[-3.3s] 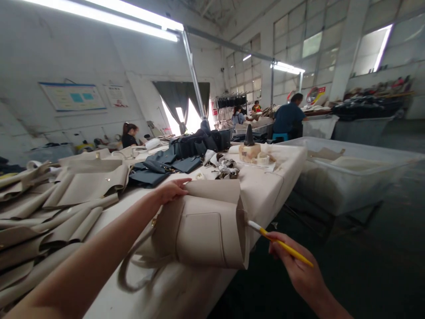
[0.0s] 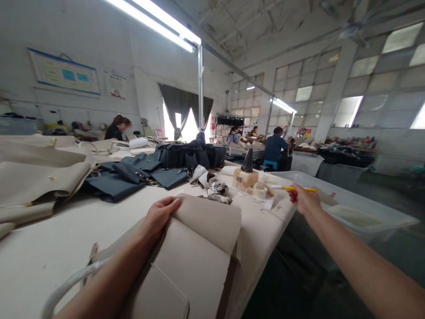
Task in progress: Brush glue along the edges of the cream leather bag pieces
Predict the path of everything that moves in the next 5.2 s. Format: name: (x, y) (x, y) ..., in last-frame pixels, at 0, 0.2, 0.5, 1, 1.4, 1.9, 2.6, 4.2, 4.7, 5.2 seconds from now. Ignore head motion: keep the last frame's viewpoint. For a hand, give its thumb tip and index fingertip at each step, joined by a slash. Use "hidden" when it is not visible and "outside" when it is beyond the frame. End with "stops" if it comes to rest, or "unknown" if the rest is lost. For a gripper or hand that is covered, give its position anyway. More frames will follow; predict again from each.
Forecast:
cream leather bag: (186, 261) (193, 250) (193, 245) (198, 275) (206, 279) (205, 279) (204, 287) (199, 296) (224, 217) (223, 267)
yellow-handled glue brush: (291, 188) (278, 185) (273, 185) (304, 220) outside outside outside hidden hidden outside
left hand: (187, 199)/(184, 203) (185, 199)/(181, 205) (187, 201)/(185, 206) (182, 191)/(187, 191) (191, 199)/(195, 198) (192, 206)/(194, 207) (192, 208)/(193, 209) (214, 215)/(214, 206) (217, 149)/(222, 148) (182, 231)/(184, 223)
right hand: (292, 182)/(291, 185) (277, 179)/(277, 181) (270, 181)/(271, 183) unknown

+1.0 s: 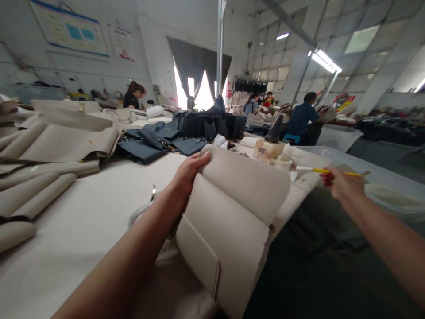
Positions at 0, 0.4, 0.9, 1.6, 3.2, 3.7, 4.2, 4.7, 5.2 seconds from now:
cream leather bag: (229, 226) (234, 230) (232, 230) (232, 235) (232, 241) (258, 181) (256, 222) (240, 240) (239, 238)
yellow-handled glue brush: (335, 193) outside outside outside hidden hidden outside (390, 297) (340, 280)
left hand: (212, 154)/(215, 155) (220, 162)/(223, 162) (221, 169)/(221, 171) (221, 171)/(221, 173) (248, 178)/(246, 170) (261, 102)/(265, 102) (219, 188)/(218, 183) (192, 190)/(195, 185) (194, 189)/(197, 184)

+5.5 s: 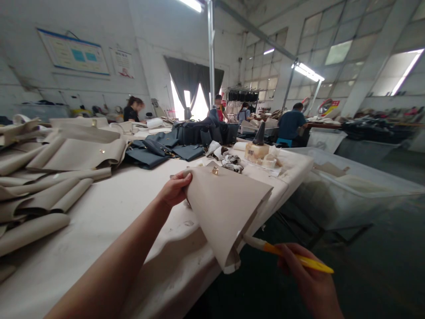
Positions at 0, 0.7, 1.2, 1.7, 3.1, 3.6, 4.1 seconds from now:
cream leather bag: (226, 208) (227, 210) (226, 211) (224, 215) (213, 223) (217, 218) (229, 195)
yellow-handled glue brush: (287, 254) (293, 224) (299, 258) (296, 219) (287, 272) (283, 295) (325, 286)
left hand: (193, 176)/(196, 175) (193, 178)/(197, 177) (194, 179)/(197, 177) (196, 180)/(199, 180) (189, 197)/(195, 192) (209, 183)/(212, 177) (237, 146)/(240, 142)
right hand: (282, 245)/(277, 247) (288, 216)/(284, 219) (289, 251)/(282, 250) (291, 211)/(285, 214) (284, 264)/(274, 261) (279, 287)/(269, 284) (335, 287)/(327, 281)

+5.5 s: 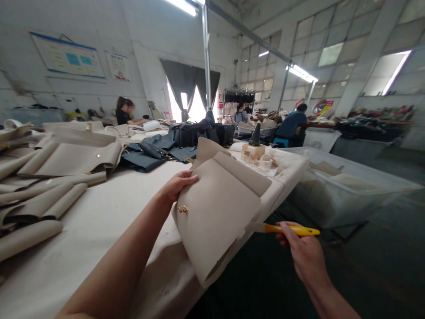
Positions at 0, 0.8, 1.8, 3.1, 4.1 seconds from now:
cream leather bag: (219, 209) (218, 207) (218, 208) (219, 210) (223, 194)
yellow-handled glue brush: (284, 229) (279, 218) (274, 220) (286, 239) (275, 158)
right hand: (281, 222)/(279, 225) (269, 217)/(266, 218) (267, 217)/(267, 224) (280, 233)/(278, 238) (273, 151)/(274, 152)

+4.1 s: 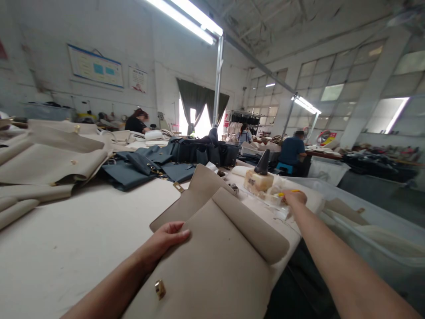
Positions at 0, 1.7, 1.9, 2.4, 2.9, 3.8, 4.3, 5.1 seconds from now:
cream leather bag: (216, 257) (201, 295) (204, 291) (203, 296) (202, 297) (205, 294) (210, 286) (196, 285)
yellow-handled glue brush: (287, 194) hidden outside outside outside outside outside hidden
left hand: (193, 232)/(197, 230) (184, 239)/(189, 232) (187, 239)/(192, 232) (189, 239)/(191, 232) (189, 239)/(192, 232) (191, 241)/(194, 234) (188, 240)/(193, 234) (174, 235)/(180, 229)

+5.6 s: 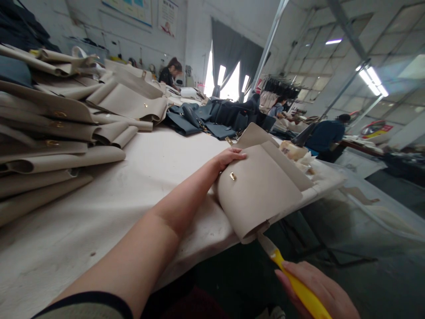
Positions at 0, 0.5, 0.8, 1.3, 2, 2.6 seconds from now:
yellow-handled glue brush: (291, 275) (306, 276) (307, 271) (328, 257) (339, 252) (343, 209)
right hand: (291, 275)/(283, 269) (293, 270)/(291, 263) (295, 263)/(293, 260) (314, 248)/(313, 246) (335, 243)/(324, 244) (339, 203)/(332, 205)

